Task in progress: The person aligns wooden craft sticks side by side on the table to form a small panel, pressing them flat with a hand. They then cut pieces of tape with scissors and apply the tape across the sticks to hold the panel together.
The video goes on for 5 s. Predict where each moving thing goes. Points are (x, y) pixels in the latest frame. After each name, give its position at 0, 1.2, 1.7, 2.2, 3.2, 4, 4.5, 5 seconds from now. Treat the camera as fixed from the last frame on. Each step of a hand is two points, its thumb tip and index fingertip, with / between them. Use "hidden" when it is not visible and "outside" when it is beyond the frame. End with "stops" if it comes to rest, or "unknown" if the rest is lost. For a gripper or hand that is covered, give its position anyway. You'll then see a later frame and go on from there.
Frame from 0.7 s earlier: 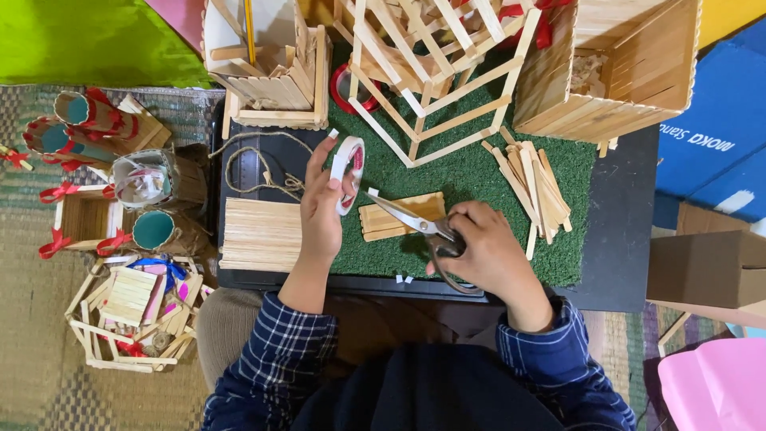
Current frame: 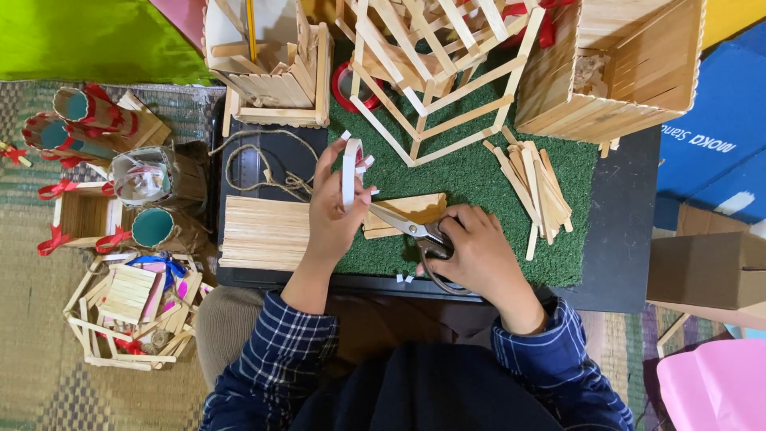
white tape roll: (352, 174) (360, 179) (380, 193) (381, 194) (355, 167) (328, 185) stops
metal scissors with dark handles: (421, 233) (452, 226) (448, 226) (448, 233) (458, 218) (447, 227) (440, 229) (435, 235)
left hand: (371, 192)/(363, 195) (373, 198)/(377, 196) (393, 226)/(388, 223) (394, 226)/(387, 225) (357, 185)/(365, 187) (333, 181)/(351, 142) (372, 194)/(364, 149) (376, 199)/(370, 157)
right hand: (424, 268)/(439, 234) (432, 286)/(459, 232) (430, 283)/(462, 231) (433, 284)/(462, 237) (440, 255)/(476, 228) (431, 269)/(463, 235) (445, 262)/(459, 235) (449, 263)/(459, 232)

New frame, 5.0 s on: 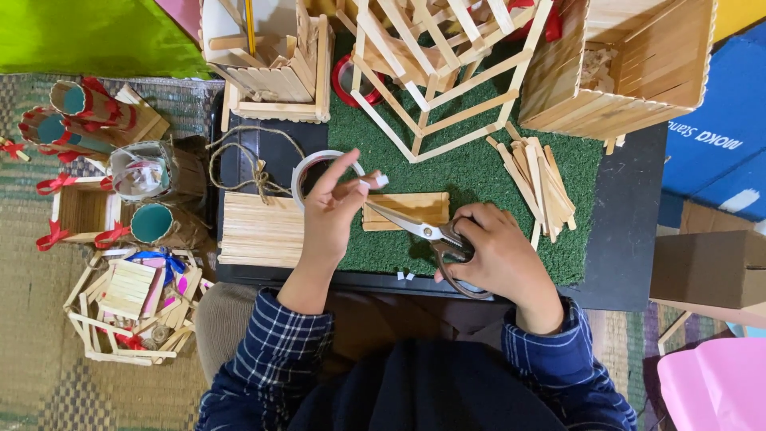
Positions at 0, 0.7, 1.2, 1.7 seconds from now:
metal scissors with dark handles: (436, 235) (638, 224) (605, 222) (601, 234)
left hand: (375, 197)/(368, 155) (357, 195)/(363, 145) (344, 194)/(364, 146) (333, 192)/(352, 142)
right hand: (450, 262)/(460, 231) (558, 238)/(584, 232) (590, 232)/(616, 243) (415, 234)/(412, 228)

